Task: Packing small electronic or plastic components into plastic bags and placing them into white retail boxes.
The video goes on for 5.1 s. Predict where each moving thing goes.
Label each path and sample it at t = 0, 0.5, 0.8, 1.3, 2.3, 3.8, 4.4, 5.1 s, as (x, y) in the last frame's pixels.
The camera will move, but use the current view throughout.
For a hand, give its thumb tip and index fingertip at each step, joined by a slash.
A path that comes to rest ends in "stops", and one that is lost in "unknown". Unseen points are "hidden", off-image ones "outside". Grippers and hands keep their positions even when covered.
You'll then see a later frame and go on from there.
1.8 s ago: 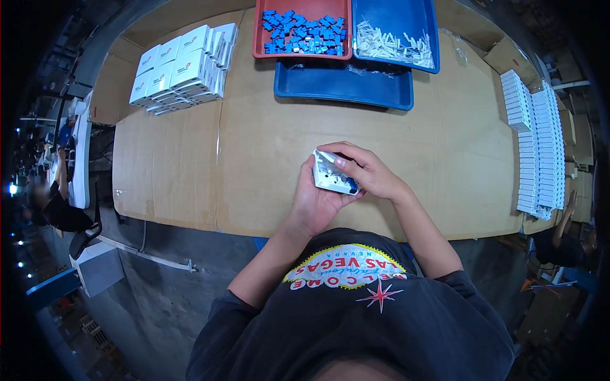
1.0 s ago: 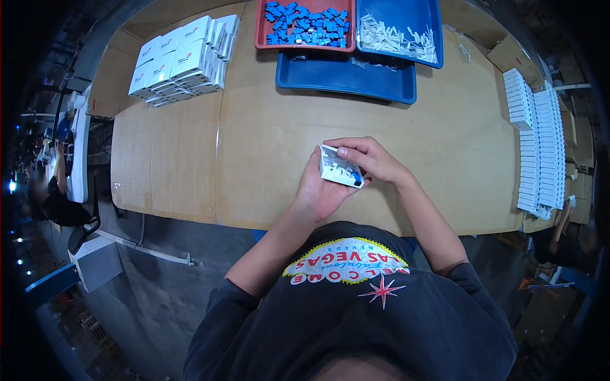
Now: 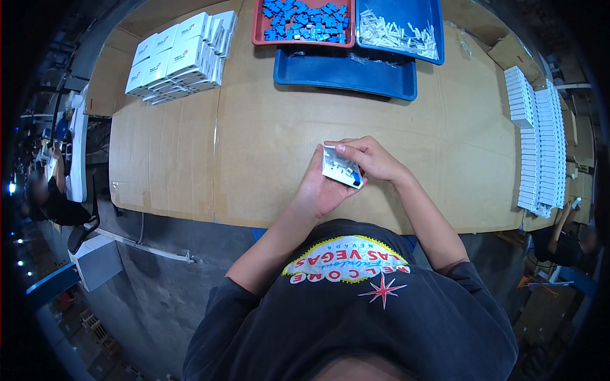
white plastic box with blue connector: (341, 167) (342, 168) (341, 169) (343, 168) (341, 169) (353, 161) (366, 161) (360, 164)
left hand: (321, 145)/(348, 144) (323, 147)/(348, 146) (320, 149)/(347, 147) (321, 147)/(349, 144) (321, 147)/(349, 147) (354, 170)/(356, 145) (354, 177)/(348, 138) (352, 180)/(349, 152)
right hand: (337, 148)/(327, 153) (337, 150)/(327, 153) (340, 152)/(329, 152) (343, 150)/(329, 146) (339, 172)/(329, 152) (370, 166)/(363, 137) (360, 176)/(369, 127) (366, 182)/(369, 153)

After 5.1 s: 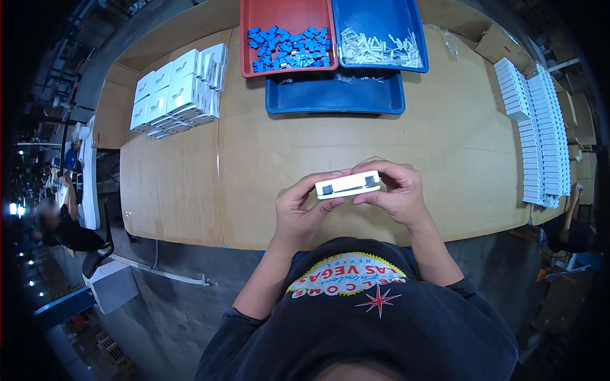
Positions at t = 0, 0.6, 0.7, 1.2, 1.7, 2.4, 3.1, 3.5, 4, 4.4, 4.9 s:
white plastic box with blue connector: (348, 186) (348, 177) (341, 180) (340, 184) (334, 158) (478, 136) (518, 121) stops
left hand: (341, 201)/(337, 175) (342, 196)/(331, 169) (339, 196)/(330, 174) (335, 187)/(335, 169) (328, 172)/(314, 152) (335, 186)/(328, 168) (333, 187)/(329, 171) (335, 188)/(333, 173) (339, 185)/(336, 173) (297, 177)/(292, 168) (304, 188)/(298, 181)
right hand: (355, 202)/(356, 174) (361, 188)/(362, 163) (358, 185)/(359, 162) (354, 193)/(352, 174) (356, 173)/(362, 136) (459, 138)/(484, 136) (510, 113)/(524, 126) (504, 112)/(514, 122) (486, 134)/(492, 127) (377, 124)/(375, 117) (263, 41)/(257, 35)

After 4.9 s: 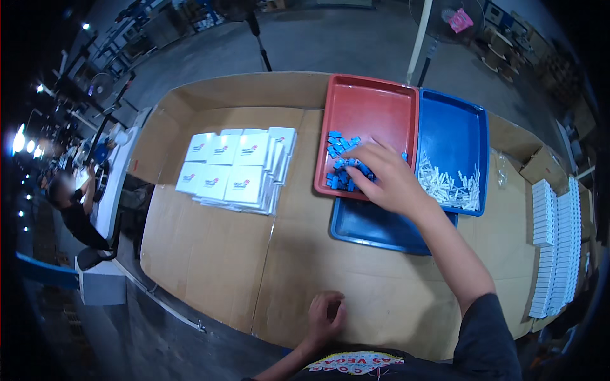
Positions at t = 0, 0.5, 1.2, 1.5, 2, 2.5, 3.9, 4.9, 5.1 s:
white plastic box with logo lid: hidden (232, 134) (226, 134) (228, 99) (368, 221) (400, 351) (391, 331) (375, 332) (377, 335)
left hand: (343, 305)/(339, 298) (340, 320)/(336, 307) (350, 325)/(347, 319) (353, 316)/(348, 310) (343, 299)/(341, 294) (377, 322)/(396, 317) (377, 305)/(392, 299) (367, 314)/(366, 282) (367, 319)/(367, 287)
right hand: (354, 172)/(349, 160) (283, 130)/(284, 126) (234, 139)/(241, 130) (236, 106)/(240, 93) (353, 198)/(377, 148) (391, 345)/(397, 300) (390, 347)/(392, 301) (373, 330)/(377, 305) (375, 332)/(378, 309)

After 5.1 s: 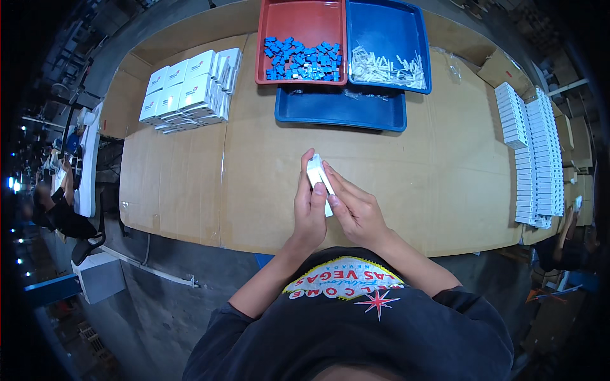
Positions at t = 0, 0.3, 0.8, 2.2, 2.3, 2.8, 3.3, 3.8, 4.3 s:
white plastic box with logo lid: (320, 182) (320, 182) (321, 184) (314, 176) (326, 186) (334, 193) (320, 173) stops
left hand: (317, 183)/(314, 155) (321, 187)/(308, 151) (339, 204)/(312, 152) (291, 183)/(308, 151) (293, 172)/(328, 159) (308, 171)/(344, 167) (315, 167)/(311, 147) (306, 168)/(316, 160) (312, 168)/(315, 159)
right hand: (329, 200)/(327, 171) (335, 196)/(331, 166) (325, 191)/(323, 169) (326, 211)/(333, 158) (327, 218)/(331, 159) (329, 227)/(330, 173) (352, 183)/(337, 158) (335, 196)/(331, 171) (333, 194)/(331, 168)

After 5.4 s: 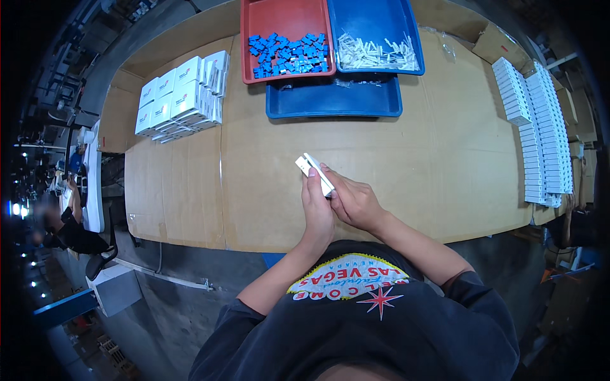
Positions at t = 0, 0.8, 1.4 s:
white plastic box with logo lid: (315, 174) (322, 172) (328, 168)
left hand: (307, 170)/(326, 172) (333, 181)/(301, 142) (317, 173)/(322, 142)
right hand: (333, 192)/(328, 169) (350, 181)/(341, 159) (331, 196)/(341, 154)

